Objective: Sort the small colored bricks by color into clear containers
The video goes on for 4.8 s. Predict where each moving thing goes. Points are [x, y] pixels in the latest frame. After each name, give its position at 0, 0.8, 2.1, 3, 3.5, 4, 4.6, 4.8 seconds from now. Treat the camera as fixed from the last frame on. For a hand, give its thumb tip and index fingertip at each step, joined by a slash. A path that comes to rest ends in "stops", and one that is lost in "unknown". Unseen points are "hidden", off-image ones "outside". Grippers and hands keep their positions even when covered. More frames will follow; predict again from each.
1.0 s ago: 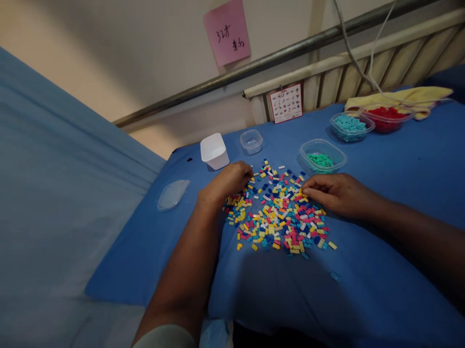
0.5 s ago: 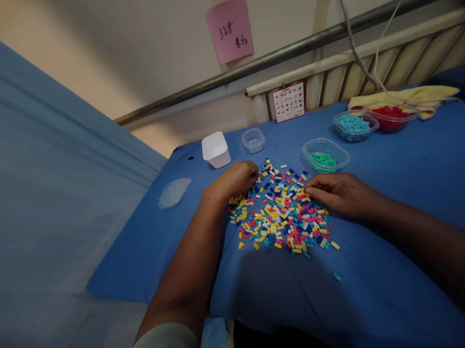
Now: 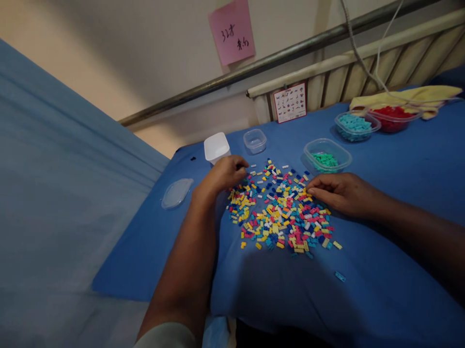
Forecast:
pile of mixed colored bricks: [285, 210] [285, 210] [285, 210] [285, 210] [287, 207] [273, 203] stops
left hand: [243, 173]/[249, 170] [245, 183]/[250, 181] [266, 167]/[264, 172] [315, 143]/[313, 143] [286, 204]/[275, 180] [338, 251]/[330, 247] [270, 209]/[253, 190] [277, 193]/[264, 176]
right hand: [309, 193]/[308, 197] [309, 193]/[308, 197] [308, 190]/[307, 195] [309, 189]/[308, 195] [310, 190]/[308, 194] [312, 190]/[311, 194] [295, 240]/[278, 210] [293, 245]/[275, 213]

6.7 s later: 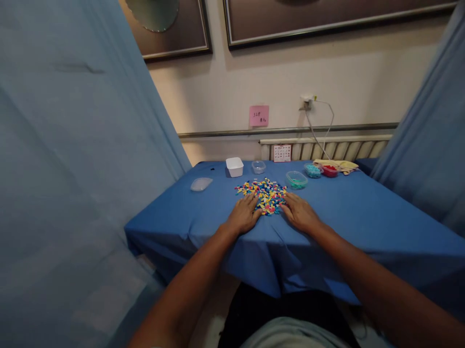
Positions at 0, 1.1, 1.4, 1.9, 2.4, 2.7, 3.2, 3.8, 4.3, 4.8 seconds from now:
clear container of green bricks: [296, 180] [296, 180] [296, 180] [296, 180] [296, 178] [296, 171] [295, 166] stops
small clear plastic container: [259, 167] [259, 167] [259, 167] [259, 167] [259, 167] [259, 167] [259, 167] [259, 167] [263, 166] [272, 171]
left hand: [262, 211]/[259, 199] [276, 212]/[274, 200] [269, 217]/[266, 205] [249, 180]/[246, 184] [252, 176]/[252, 181] [254, 178]/[256, 179] [254, 181]/[255, 181] [255, 179]/[256, 178] [244, 176]/[247, 180] [258, 179]/[260, 179]
right hand: [284, 206]/[282, 199] [274, 215]/[274, 201] [275, 218]/[272, 205] [277, 216]/[274, 202] [300, 182]/[298, 180] [298, 175]/[297, 175] [297, 171]/[295, 169] [274, 176]/[272, 171] [268, 172]/[265, 171] [281, 176]/[276, 177]

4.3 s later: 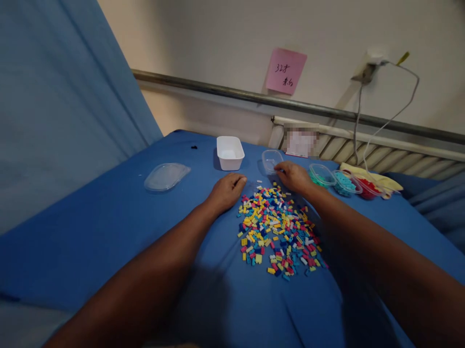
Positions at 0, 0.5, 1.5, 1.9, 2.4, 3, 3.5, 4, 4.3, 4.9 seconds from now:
small clear plastic container: [272, 161] [287, 175] [313, 197] [309, 194] [317, 190] stops
pile of mixed colored bricks: [278, 229] [278, 229] [285, 232] [284, 232] [280, 228] [280, 229] [287, 230] stops
left hand: [246, 179]/[247, 184] [269, 190]/[267, 184] [289, 233]/[287, 210] [288, 235]/[283, 209] [296, 249]/[290, 211] [289, 242]/[285, 215] [285, 235]/[282, 208] [258, 194]/[257, 185] [251, 187]/[253, 185] [252, 190]/[255, 189]
right hand: [279, 174]/[274, 171] [300, 187]/[291, 184] [323, 211]/[314, 206] [318, 207]/[308, 201] [288, 237]/[282, 208] [294, 279]/[277, 235] [320, 227]/[310, 225] [322, 228]/[314, 227] [321, 229]/[313, 229] [319, 230]/[312, 230]

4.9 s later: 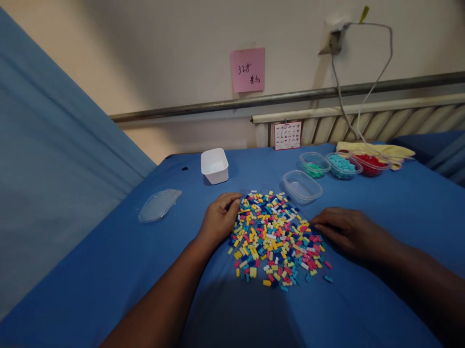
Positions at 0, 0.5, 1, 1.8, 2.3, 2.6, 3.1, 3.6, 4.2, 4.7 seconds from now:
small pink brick: hidden hidden hidden hidden [315, 225] [319, 194] [304, 189] stops
small pink brick: hidden hidden hidden hidden hidden hidden hidden hidden [321, 253] [322, 238]
left hand: [238, 201]/[244, 198] [241, 201]/[246, 198] [243, 200]/[247, 198] [246, 203]/[251, 201] stops
right hand: [317, 228]/[311, 228] [321, 231]/[312, 230] [318, 240]/[315, 244] [323, 244]/[318, 248] [317, 227]/[316, 228] [317, 195]/[319, 194] [326, 222]/[320, 221] [326, 245]/[324, 245] [326, 255]/[321, 255] [327, 242]/[326, 243]

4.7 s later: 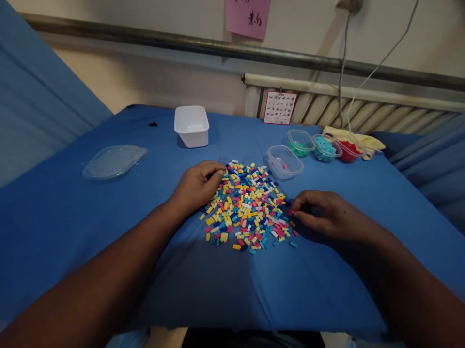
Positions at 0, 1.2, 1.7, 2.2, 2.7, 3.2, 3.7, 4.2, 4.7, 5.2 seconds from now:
small pink brick: hidden hidden [277, 203] [294, 159] hidden hidden hidden hidden hidden hidden
small pink brick: hidden hidden hidden hidden hidden hidden hidden hidden [293, 234] [298, 193]
right hand: [296, 216]/[294, 217] [282, 205]/[275, 205] [280, 205]/[278, 205] [302, 166]/[299, 162] [279, 227]/[272, 222] [286, 222]/[282, 225] [297, 213]/[289, 215] [296, 220]/[289, 221] [301, 237]/[300, 242] [299, 198]/[296, 196]

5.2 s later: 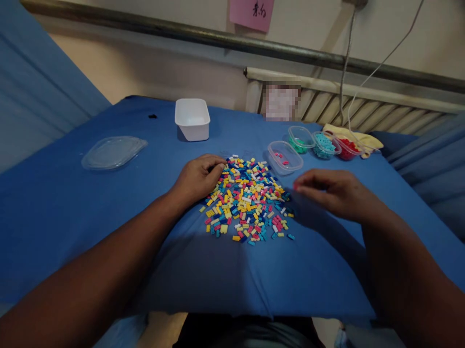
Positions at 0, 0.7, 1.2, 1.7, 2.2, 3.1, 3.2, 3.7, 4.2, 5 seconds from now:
right hand: [296, 191]/[294, 190] [281, 234]/[270, 226] [288, 227]/[275, 224] [286, 227]/[282, 231] [283, 232]/[278, 234] [291, 176]/[288, 175] [283, 210]/[279, 209] [283, 230]/[273, 228] [280, 228]/[274, 232] [282, 215]/[275, 218]

